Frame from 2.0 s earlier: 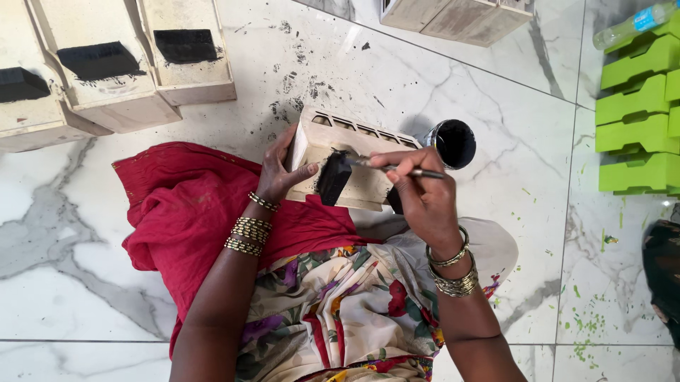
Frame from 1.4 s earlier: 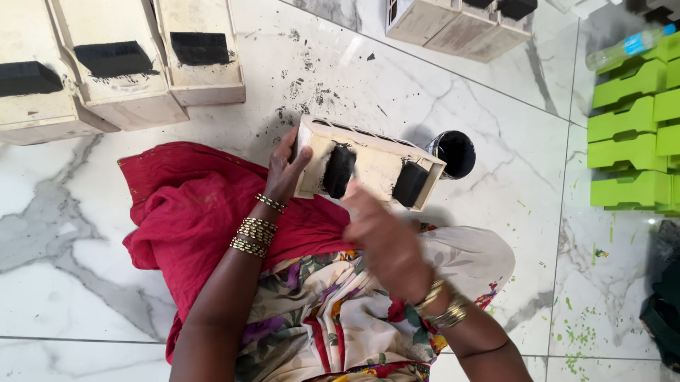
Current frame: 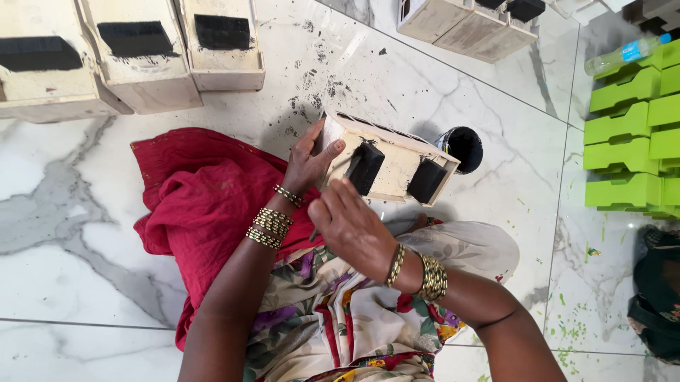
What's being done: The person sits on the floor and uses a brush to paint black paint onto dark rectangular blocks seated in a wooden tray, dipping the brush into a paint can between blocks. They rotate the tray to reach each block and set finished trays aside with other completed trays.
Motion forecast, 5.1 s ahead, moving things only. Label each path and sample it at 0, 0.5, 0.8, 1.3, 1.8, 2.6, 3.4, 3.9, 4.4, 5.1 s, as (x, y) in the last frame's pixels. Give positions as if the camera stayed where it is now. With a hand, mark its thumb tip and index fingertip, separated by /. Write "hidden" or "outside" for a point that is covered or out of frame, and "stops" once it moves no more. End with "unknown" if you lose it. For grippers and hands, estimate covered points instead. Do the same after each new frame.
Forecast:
paintbrush: (342, 187) (347, 193) (347, 188) (351, 181) (351, 177) (390, 184) (395, 152) (387, 144) (385, 139) (399, 157)
wooden tray with two black blocks: (388, 162) (386, 162) (387, 161) (387, 161) (388, 161) (373, 144) (355, 143) (349, 147) stops
left hand: (341, 144)/(325, 121) (339, 141)/(326, 120) (341, 142)/(328, 121) (341, 141)/(327, 121) (341, 141)/(326, 120) (315, 122)/(312, 117) (287, 116)/(296, 119) (277, 120)/(288, 120) (269, 124)/(278, 121) (274, 122)/(284, 120)
right hand: (326, 225)/(321, 216) (330, 245)/(324, 233) (329, 240)/(324, 230) (337, 227)/(333, 219) (342, 218)/(336, 210) (397, 204)/(398, 208) (386, 150)/(387, 157) (390, 151)/(400, 155) (389, 145)/(397, 149) (398, 159)/(406, 163)

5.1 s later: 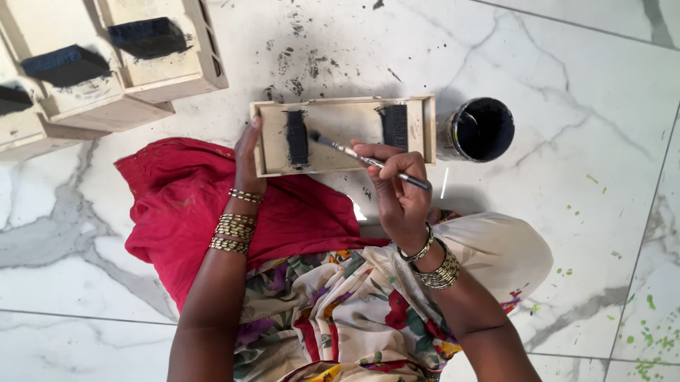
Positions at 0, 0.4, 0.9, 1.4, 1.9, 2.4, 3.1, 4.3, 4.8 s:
paintbrush: (370, 161) (376, 174) (456, 175) (450, 164) (366, 178) (394, 165) (471, 154) (450, 145) (451, 147)
wooden tray with two black blocks: (343, 135) (349, 134) (347, 135) (346, 136) (347, 136) (349, 137) (297, 57) outside outside
left hand: (253, 118)/(270, 111) (267, 116)/(283, 113) (270, 110)/(284, 107) (273, 110)/(287, 109) (274, 112)/(290, 109) (272, 115)/(284, 105) (253, 103)/(238, 95) (243, 38)/(244, 54) (236, 18)/(247, 38)
right hand: (369, 164)/(379, 168) (384, 176)/(390, 184) (463, 169)/(470, 175) (447, 167)/(458, 173) (372, 169)/(373, 177) (402, 169)/(409, 173) (486, 167)/(499, 172) (463, 153)/(475, 155) (466, 158)/(476, 162)

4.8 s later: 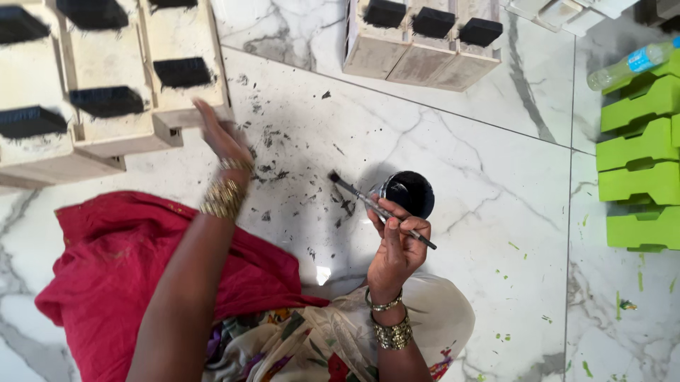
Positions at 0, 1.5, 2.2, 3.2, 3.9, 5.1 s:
paintbrush: (380, 209) (392, 215) (352, 211) (381, 161) (433, 188) (324, 202)
wooden tray with two black blocks: (376, 32) (314, 171) (316, 170) (289, 173) (293, 176) (298, 174)
left hand: (202, 95)/(213, 112) (254, 183)/(250, 177) (276, 182)/(277, 172) (236, 151)/(236, 148) (230, 162)/(231, 164) (245, 160)/(247, 164)
right hand: (393, 219)/(402, 223) (400, 220)/(412, 222) (356, 218)/(359, 220) (383, 167)/(389, 167) (430, 185)/(434, 186) (321, 203)/(326, 204)

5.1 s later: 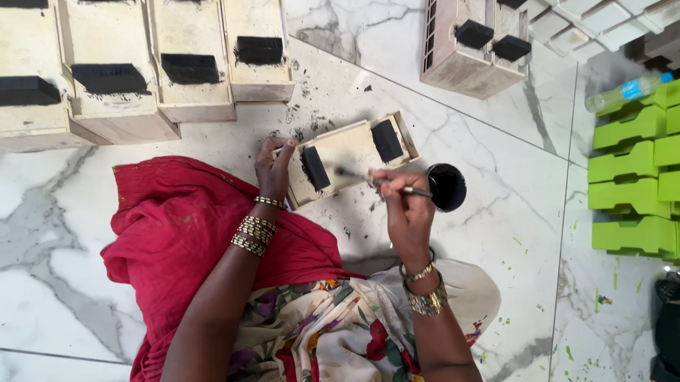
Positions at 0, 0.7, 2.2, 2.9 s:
paintbrush: (382, 183) (432, 146) (316, 199) (369, 167)
left hand: (290, 141)/(290, 145) (285, 142)/(286, 146) (263, 138)/(289, 142) (277, 144)/(278, 140)
right hand: (379, 183)/(385, 184) (423, 144)/(431, 145) (313, 204)/(319, 203) (373, 170)/(382, 172)

